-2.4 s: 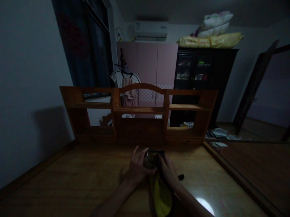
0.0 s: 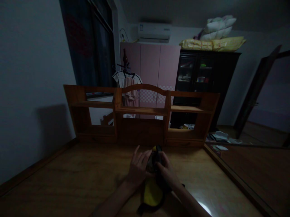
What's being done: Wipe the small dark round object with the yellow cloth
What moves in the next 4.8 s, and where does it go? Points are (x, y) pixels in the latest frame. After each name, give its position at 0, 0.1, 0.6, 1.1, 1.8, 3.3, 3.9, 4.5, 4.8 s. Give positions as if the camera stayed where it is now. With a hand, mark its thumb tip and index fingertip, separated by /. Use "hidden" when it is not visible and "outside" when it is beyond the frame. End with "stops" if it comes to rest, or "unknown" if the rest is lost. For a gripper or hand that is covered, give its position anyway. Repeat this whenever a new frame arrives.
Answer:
left hand: (157, 170)/(153, 152) (157, 170)/(153, 151) (157, 170)/(153, 151) (157, 169)/(153, 151) (155, 167)/(147, 148) (155, 169)/(148, 149) (156, 169)/(149, 149) (158, 172)/(151, 151) (158, 174)/(151, 152)
right hand: (157, 163)/(157, 153) (157, 161)/(156, 153) (157, 161)/(155, 155) (158, 161)/(154, 156) (158, 156)/(153, 155) (158, 157)/(154, 154) (158, 158)/(154, 155) (159, 156)/(155, 156) (159, 155)/(154, 157)

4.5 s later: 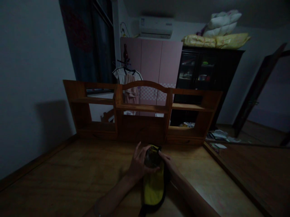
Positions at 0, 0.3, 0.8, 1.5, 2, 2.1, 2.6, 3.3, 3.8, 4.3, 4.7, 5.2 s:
left hand: (158, 168)/(151, 147) (158, 170)/(152, 148) (157, 166)/(150, 146) (158, 168)/(151, 147) (157, 166)/(152, 147) (157, 166)/(151, 147) (156, 165)/(151, 147) (156, 165)/(150, 147) (157, 166)/(152, 148) (159, 168)/(154, 148) (159, 173)/(158, 152) (159, 170)/(156, 149)
right hand: (160, 153)/(155, 153) (160, 152)/(154, 153) (160, 154)/(155, 152) (159, 157)/(155, 152) (159, 158)/(154, 150) (160, 158)/(155, 151) (160, 155)/(155, 151) (159, 155)/(155, 152) (161, 158)/(156, 153) (160, 157)/(156, 153) (157, 162)/(156, 155) (158, 157)/(158, 159)

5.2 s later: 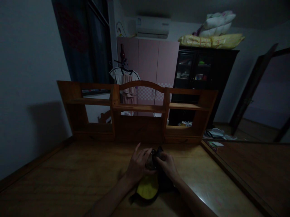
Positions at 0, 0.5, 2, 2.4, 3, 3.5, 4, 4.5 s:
yellow cloth with dark backing: (153, 181) (154, 176) (154, 176) (156, 175) (159, 176) (154, 179) (153, 180) (153, 181)
left hand: (157, 170)/(154, 149) (151, 163)/(157, 152) (158, 168)/(155, 150) (155, 167)/(155, 150) stops
right hand: (156, 157)/(156, 159) (155, 159)/(155, 151) (154, 161)/(153, 152) (157, 158)/(155, 157) (159, 158)/(157, 160) (155, 158)/(152, 155) (156, 159)/(152, 155) (157, 159)/(155, 157)

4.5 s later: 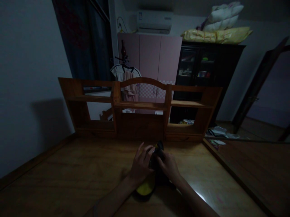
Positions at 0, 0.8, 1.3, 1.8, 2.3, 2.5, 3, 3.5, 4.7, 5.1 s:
yellow cloth with dark backing: (154, 178) (154, 177) (154, 178) (154, 178) (154, 178) (154, 178) (152, 183) (160, 169) (158, 169) (157, 169)
left hand: (156, 165)/(155, 148) (157, 166)/(154, 148) (154, 166)/(153, 148) (157, 168)/(157, 149) (157, 167)/(156, 149) (157, 165)/(156, 149) (156, 164)/(155, 148) (154, 161)/(162, 152) (156, 165)/(153, 144) (156, 164)/(154, 144)
right hand: (158, 156)/(156, 154) (160, 153)/(157, 152) (158, 156)/(155, 153) (159, 158)/(157, 152) (160, 156)/(156, 154) (159, 156)/(156, 154) (156, 156)/(153, 152) (163, 154)/(160, 153) (159, 154)/(155, 148) (159, 154)/(157, 146)

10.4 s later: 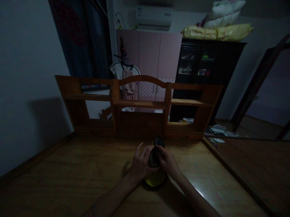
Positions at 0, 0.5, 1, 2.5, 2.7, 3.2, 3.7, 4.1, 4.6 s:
right hand: (158, 153)/(154, 146) (158, 158)/(154, 151) (158, 155)/(157, 152) (157, 155)/(156, 153) (157, 155)/(156, 153) (158, 155)/(156, 153) (159, 155)/(156, 150) stops

